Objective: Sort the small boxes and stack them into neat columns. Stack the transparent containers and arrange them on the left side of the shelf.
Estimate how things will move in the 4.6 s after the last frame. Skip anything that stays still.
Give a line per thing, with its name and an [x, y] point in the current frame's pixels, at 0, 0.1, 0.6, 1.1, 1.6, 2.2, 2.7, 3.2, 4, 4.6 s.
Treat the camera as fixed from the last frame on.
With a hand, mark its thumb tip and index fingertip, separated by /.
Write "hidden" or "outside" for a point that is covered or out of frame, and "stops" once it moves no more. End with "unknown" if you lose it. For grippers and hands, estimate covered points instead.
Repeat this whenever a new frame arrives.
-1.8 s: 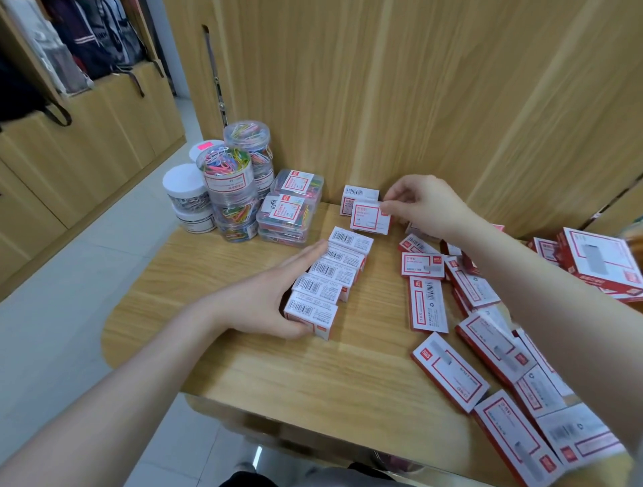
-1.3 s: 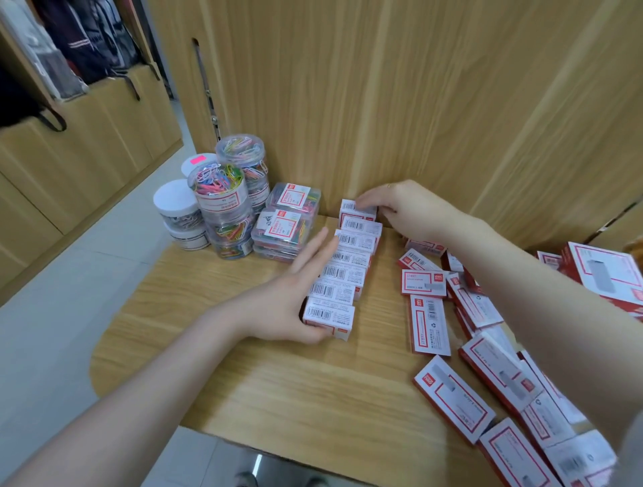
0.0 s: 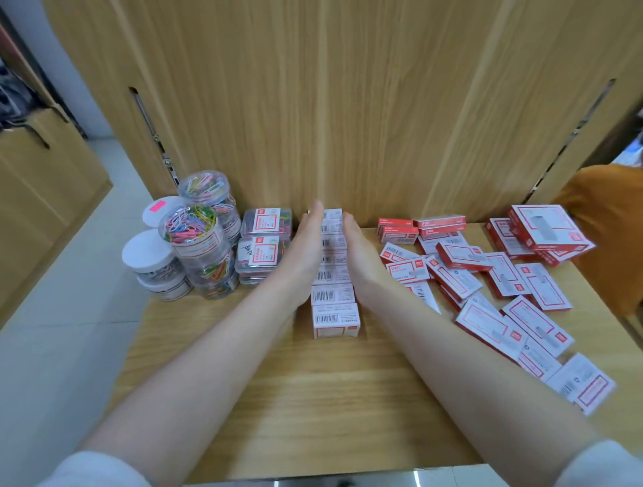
row of white barcode boxes: [334, 281] [334, 282] [334, 282] [338, 286] [336, 285] [332, 287] [334, 282] [340, 299] stops
small red-white staple box: [408, 271] [408, 271] [408, 271] [408, 271] [408, 271] [408, 271] [408, 271] [408, 271] [439, 220] [435, 221]
small red-white staple box: [399, 235] [399, 235] [399, 235] [399, 235] [399, 235] [399, 235] [399, 235] [399, 235] [396, 232] [398, 201]
left hand: [321, 203]/[340, 217] [321, 204]/[339, 218] [319, 201]/[344, 224] [330, 206]/[306, 197] [312, 254]/[345, 250] [318, 266]/[302, 254] [337, 324]/[322, 272] [333, 264]/[346, 233] [392, 231]/[386, 214] [388, 197]/[396, 192]
right hand: [337, 209]/[329, 218] [338, 210]/[327, 218] [350, 222]/[314, 233] [371, 232]/[343, 232] [355, 249]/[316, 252] [349, 272]/[341, 254] [348, 329]/[341, 276] [411, 295]/[399, 254] [437, 227]/[442, 220] [442, 213]/[442, 202]

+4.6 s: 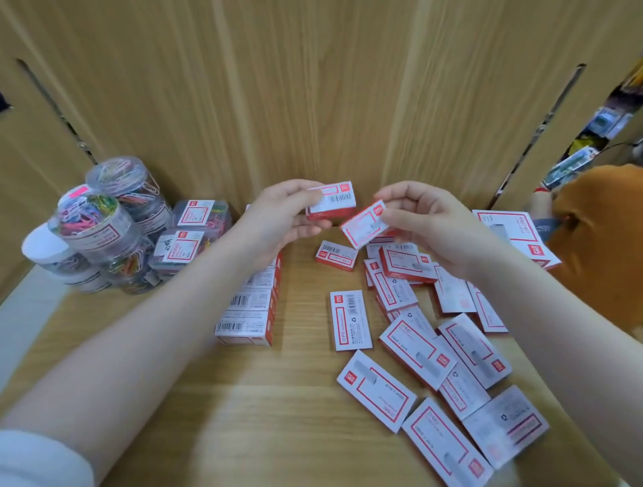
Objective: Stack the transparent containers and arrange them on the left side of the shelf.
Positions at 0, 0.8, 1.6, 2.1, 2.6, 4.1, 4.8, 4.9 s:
small red-white staple box: [365, 224] [389, 226] [339, 280] stops
small red-white staple box: [331, 199] [332, 226] [333, 219] [337, 239] [330, 226] [296, 267] stops
small red-white staple box: [338, 221] [338, 221] [378, 237] [376, 244] [380, 230] [314, 227] [325, 222] [330, 219]
small red-white staple box: [337, 255] [337, 255] [337, 255] [337, 255] [337, 255] [337, 248] [372, 210] [375, 206]
left hand: [322, 194]/[331, 189] [319, 214]/[325, 206] [320, 210]/[332, 198] [330, 224]/[336, 200] [325, 223]/[332, 211] [319, 236]/[321, 215] [321, 219]/[332, 204] [318, 216]/[335, 203]
right hand: [377, 215]/[375, 203] [394, 211]/[395, 199] [367, 216]/[353, 211] [359, 226]/[340, 229] [378, 242]/[371, 209] [338, 248]/[343, 238] [386, 210]/[365, 210] [385, 215]/[367, 206]

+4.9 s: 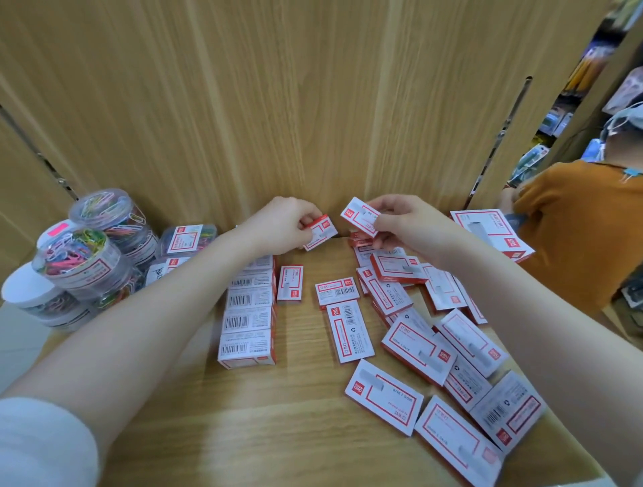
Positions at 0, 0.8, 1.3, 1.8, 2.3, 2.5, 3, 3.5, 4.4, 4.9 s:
small red-white staple box: [337, 291] [337, 291] [334, 291] [339, 269] [357, 234] [360, 237] [361, 238] [337, 254] [322, 252] [326, 249]
small red-white staple box: [290, 283] [290, 283] [293, 283] [304, 277] [309, 231] [309, 235] [321, 251] [310, 246] [324, 239] [326, 240]
small red-white staple box: [362, 216] [316, 243] [325, 244] [325, 244] [325, 244] [325, 244] [325, 244] [325, 244] [325, 244] [323, 233]
left hand: [308, 231]/[322, 216] [294, 230]/[297, 220] [307, 285]/[307, 260] [308, 294]/[317, 255] [327, 229]/[323, 229] [310, 233]/[319, 230] [307, 246]/[313, 236] [312, 242]/[301, 228] [309, 218]/[314, 233] [306, 213]/[328, 237]
right hand: [372, 224]/[355, 217] [325, 237]/[307, 228] [338, 296]/[331, 276] [343, 270]/[339, 256] [352, 241]/[370, 235] [353, 249]/[370, 234] [367, 248]/[363, 224] [343, 247]/[333, 234] [324, 261]/[325, 227] [326, 273]/[333, 225]

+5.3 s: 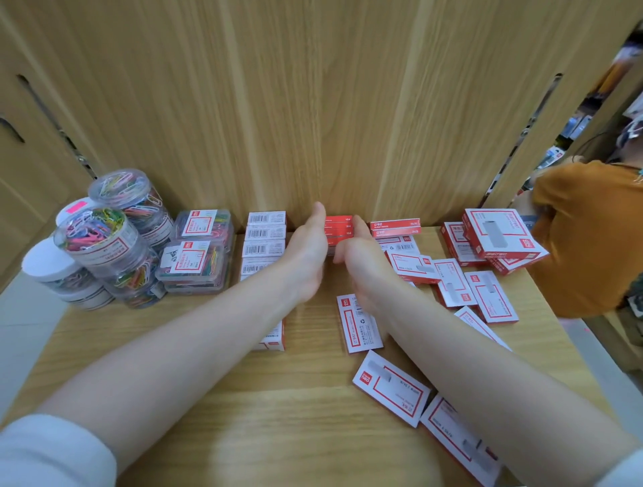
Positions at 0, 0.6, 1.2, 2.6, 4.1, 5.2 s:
small red-white staple box: [337, 240] [350, 235] [353, 248] stops
small red-white staple box: [339, 231] [352, 228] [348, 234] [348, 234] hidden hidden
small red-white staple box: [339, 218] [352, 217] [347, 219] [347, 219] hidden hidden
small red-white staple box: [339, 224] [353, 222] [348, 226] [348, 226] hidden hidden
flat red-white staple box: [360, 322] [360, 322] [360, 322] [359, 317] [343, 317] [343, 317]
left hand: [322, 206]/[347, 227] [344, 198]/[356, 217] [270, 352]/[272, 233] [374, 302]/[364, 281] [389, 209]/[380, 206] [396, 237]/[395, 203]
right hand: [335, 257]/[351, 214] [338, 251]/[349, 219] [284, 269]/[286, 217] [394, 288]/[381, 259] [407, 251]/[394, 238] [406, 237]/[412, 226]

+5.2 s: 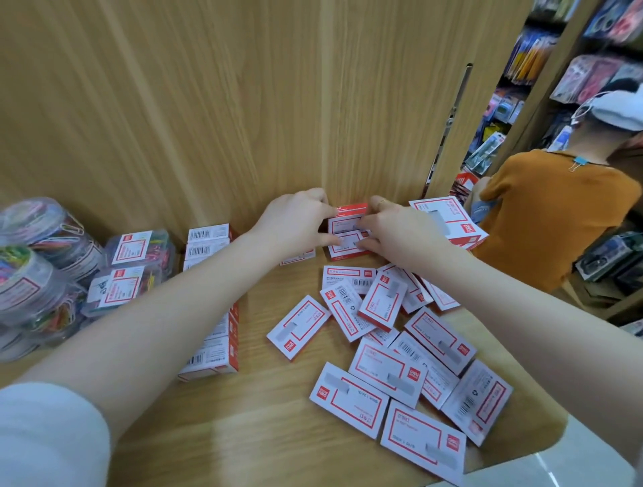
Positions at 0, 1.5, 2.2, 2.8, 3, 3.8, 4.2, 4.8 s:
small red-white staple box: [298, 257] [298, 257] [298, 257] [298, 257] [298, 257] [303, 248] stops
flat red-white staple box: [348, 242] [340, 230] [347, 227] stops
flat red-white staple box: [348, 277] [348, 277] [344, 277] [354, 242] stops
left hand: [345, 236]/[341, 203] [332, 219]/[322, 205] [335, 221]/[329, 206] [343, 218]/[338, 205] [338, 216]/[343, 202] [297, 251]/[293, 220] [305, 249]/[300, 220] [301, 250]/[305, 218]
right hand: [355, 235]/[361, 224] [349, 222]/[358, 199] [345, 283]/[348, 268] [360, 241]/[369, 245] [371, 232]/[369, 222] [364, 238]/[361, 204] [365, 236]/[360, 206] [368, 234]/[354, 202]

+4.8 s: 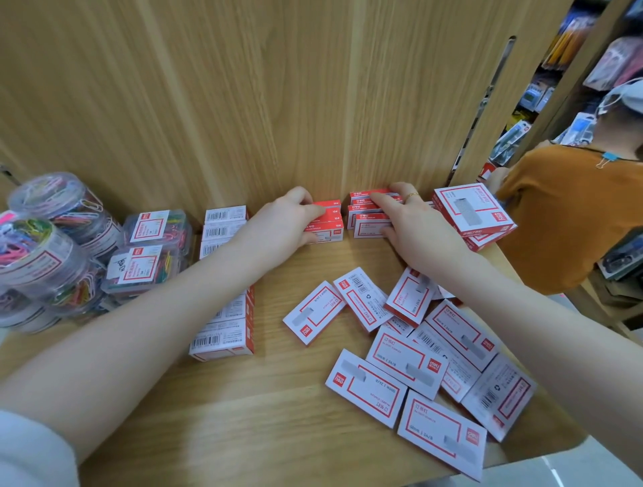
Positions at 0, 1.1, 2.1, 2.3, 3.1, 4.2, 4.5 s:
small red-white staple box: [328, 233] [330, 243] [330, 243] [328, 251] [335, 237] [334, 233] hidden
flat red-white staple box: [364, 213] [377, 207] stops
flat red-white staple box: [412, 294] [412, 294] [396, 248] [382, 227] [381, 221] stops
flat red-white staple box: [364, 298] [364, 298] [364, 298] [364, 298] [359, 296] [388, 232] [388, 233]
left hand: [319, 235]/[323, 203] [359, 205]/[378, 190] [353, 211]/[371, 194] [337, 233]/[335, 218] [308, 257]/[310, 241] [341, 225]/[352, 187] [358, 217]/[363, 199]
right hand: [388, 221]/[374, 187] [414, 207]/[400, 203] [399, 253]/[394, 231] [392, 222]/[396, 204] [338, 298]/[373, 274] [401, 220]/[403, 187] [406, 222]/[403, 203]

